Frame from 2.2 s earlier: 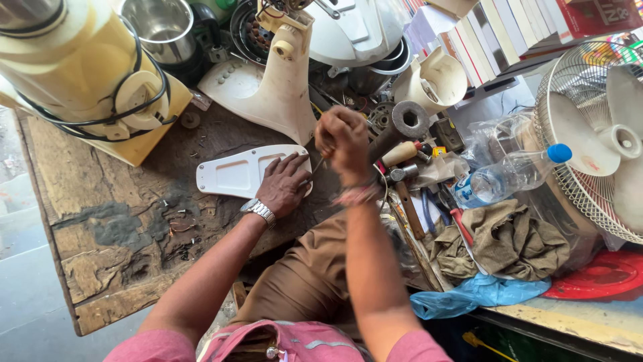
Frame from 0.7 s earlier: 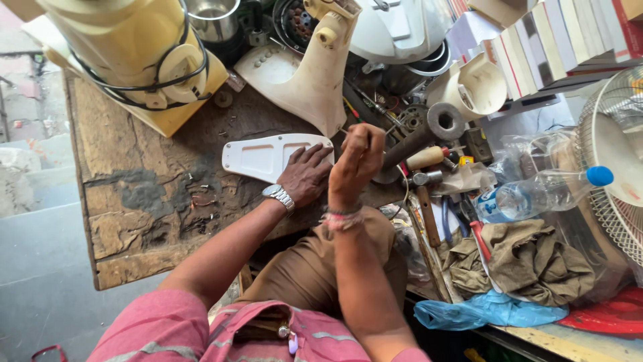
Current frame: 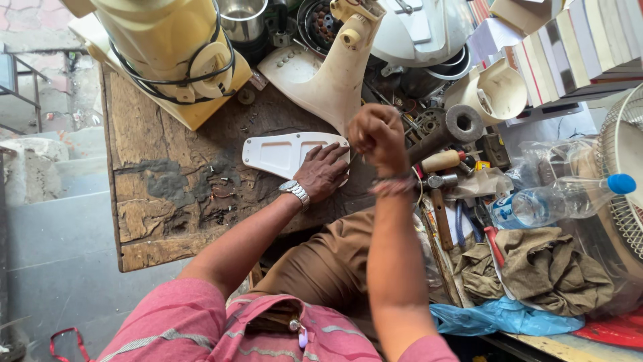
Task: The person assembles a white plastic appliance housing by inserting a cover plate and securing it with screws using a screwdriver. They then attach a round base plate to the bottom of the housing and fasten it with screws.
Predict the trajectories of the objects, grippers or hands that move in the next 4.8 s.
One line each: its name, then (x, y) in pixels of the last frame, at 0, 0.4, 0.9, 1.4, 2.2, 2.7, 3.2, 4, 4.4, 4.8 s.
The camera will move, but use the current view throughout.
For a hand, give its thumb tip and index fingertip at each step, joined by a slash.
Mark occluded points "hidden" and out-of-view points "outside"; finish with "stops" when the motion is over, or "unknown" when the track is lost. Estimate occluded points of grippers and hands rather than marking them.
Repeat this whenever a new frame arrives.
orange-handled screwdriver: (360, 151) (366, 155) (366, 144) (366, 149) (366, 151) (365, 151) (369, 154) (363, 147) (367, 144) (371, 141)
left hand: (345, 179)/(344, 170) (346, 175)/(344, 168) (343, 176)/(347, 162) (344, 175)/(344, 167) (345, 178)/(342, 171) (345, 180)/(344, 169) (344, 178)/(342, 169) (343, 173)/(343, 164) (346, 175)/(352, 157) (348, 174)/(348, 160)
right hand: (363, 116)/(365, 139) (395, 126)/(385, 128) (370, 123)/(365, 126) (387, 116)/(382, 113) (367, 122)/(370, 138) (359, 155)/(370, 140) (368, 140)/(391, 143) (367, 146)/(362, 143) (362, 108)/(363, 105) (369, 126)/(363, 133)

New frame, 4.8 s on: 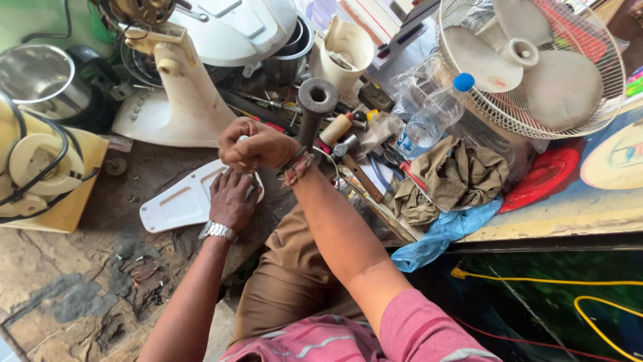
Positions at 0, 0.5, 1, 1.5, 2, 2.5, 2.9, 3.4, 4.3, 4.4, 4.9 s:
orange-handled screwdriver: (243, 161) (216, 173) (182, 188) (192, 176) (187, 189) (201, 199) (216, 184) (213, 190) (209, 202) (196, 216) (261, 188)
right hand: (230, 149)/(232, 157) (220, 154)/(232, 165) (228, 145)/(246, 156) (216, 129)/(220, 141) (224, 122)/(232, 143) (235, 158)/(249, 141) (227, 145)/(251, 130) (227, 149)/(244, 138) (249, 151)/(250, 146) (270, 153)/(262, 158) (310, 184)/(307, 173)

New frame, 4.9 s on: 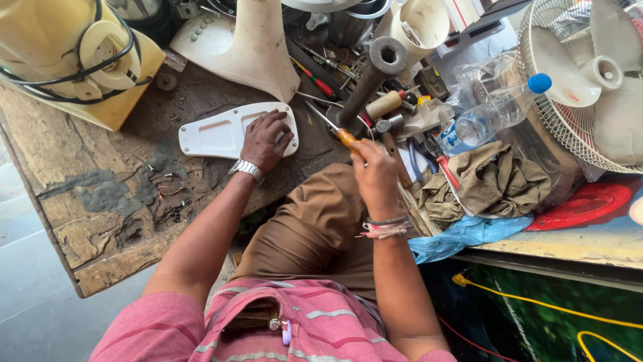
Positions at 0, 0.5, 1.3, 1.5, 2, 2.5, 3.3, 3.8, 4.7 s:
white plastic cover plate: (239, 132) (239, 132) (239, 132) (239, 132) (246, 133) (252, 147) (273, 142) (279, 136) (133, 191)
orange-handled screwdriver: (339, 132) (310, 133) (305, 123) stops
left hand: (291, 135)/(286, 132) (290, 135)/(284, 130) (155, 160)/(154, 158) (193, 174)/(180, 183) (230, 165)/(238, 105) (225, 177)/(235, 118) (263, 137)/(268, 78) (263, 53)/(228, 15) (125, 198)/(111, 180)
right hand: (352, 153)/(353, 142) (326, 151)/(319, 141) (318, 151)/(320, 145) (318, 150)/(320, 145) (320, 148)/(323, 142) (298, 192)/(303, 124) (299, 186)/(304, 121) (297, 182)/(307, 121) (267, 186)/(297, 141)

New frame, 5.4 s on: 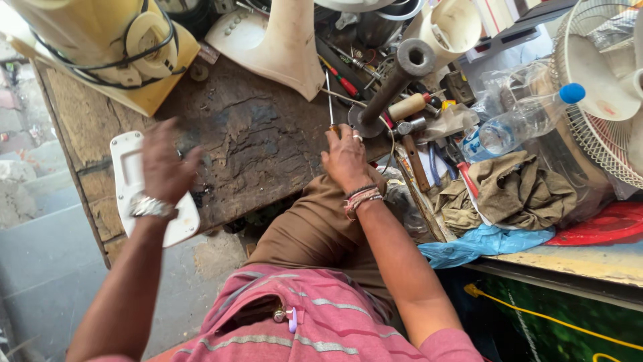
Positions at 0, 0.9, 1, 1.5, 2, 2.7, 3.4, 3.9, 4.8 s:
cream plastic fan stand housing: (279, 44) (284, 47) (282, 54) (290, 91) (263, 125) (270, 157) (284, 139) (296, 123) (291, 120)
left hand: (203, 146)/(175, 113) (309, 8)/outside (311, 12)/outside (314, 38)/(277, 0) (281, 47)/(244, 13) (301, 92)/(286, 94) (287, 79)/(274, 90) (283, 74)/(268, 76) (228, 166)/(223, 132)
right hand: (322, 155)/(327, 133) (331, 138)/(337, 122) (328, 134)/(337, 120) (298, 145)/(339, 107) (308, 190)/(324, 145) (287, 209)/(302, 156) (326, 151)/(328, 128) (358, 124)/(356, 118) (350, 126)/(354, 123)

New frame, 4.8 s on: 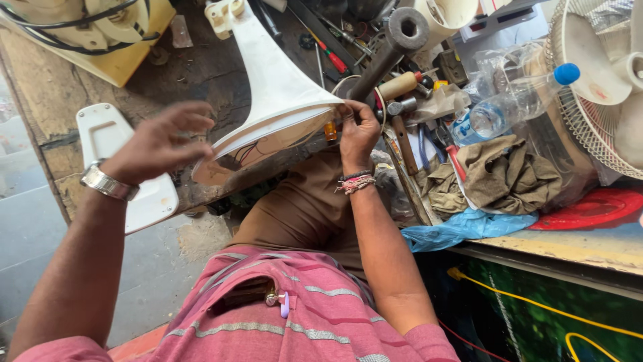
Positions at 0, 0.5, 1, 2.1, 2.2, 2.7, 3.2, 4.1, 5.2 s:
white plastic cover plate: (123, 168) (123, 168) (123, 168) (123, 168) (123, 168) (123, 161) (117, 154) (224, 27) (258, 55)
cream plastic fan stand housing: (276, 96) (277, 78) (273, 63) (245, 54) (242, 54) (248, 57) (246, 59) (309, 64) (225, 33)
left hand: (206, 145)/(201, 107) (205, 111)/(202, 100) (191, 100)/(190, 92) (130, 137)/(62, 117) (138, 163)/(61, 140) (182, 170)/(107, 126) (174, 162)/(80, 115) (181, 158)/(200, 12) (277, 122)/(328, 57)
right hand: (340, 106)/(344, 102) (331, 115)/(340, 106) (287, 119)/(303, 88) (301, 144)/(292, 102) (299, 144)/(291, 102) (305, 143)/(293, 103) (304, 141)/(292, 100) (318, 137)/(292, 101) (323, 137)/(286, 98)

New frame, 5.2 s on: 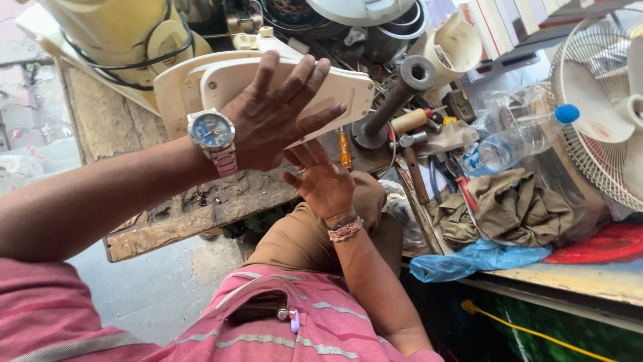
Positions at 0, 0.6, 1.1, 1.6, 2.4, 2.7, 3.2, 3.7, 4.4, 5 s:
white plastic cover plate: (286, 103) (290, 107) (283, 112) (285, 107) (281, 109) (279, 107) (281, 105) (268, 110) (267, 125) (277, 137)
cream plastic fan stand housing: (256, 80) (258, 85) (258, 85) (262, 89) (265, 90) (263, 90) (266, 88) (255, 88) (260, 100) (273, 110)
left hand: (297, 155)/(343, 100) (294, 142)/(323, 105) (220, 131)/(188, 96) (229, 123)/(211, 99) (187, 107)/(223, 106) (184, 108)/(221, 102) (231, 119)/(225, 100) (214, 124)/(200, 105) (219, 145)/(208, 121) (234, 160)/(225, 141)
right hand: (338, 169)/(306, 134) (320, 139)/(313, 133) (316, 134)/(311, 137) (325, 138)/(345, 96) (333, 138)/(328, 104) (333, 137)/(329, 101) (332, 135)/(327, 101) (354, 125)/(365, 112) (354, 124)/(369, 111) (351, 124)/(351, 110)

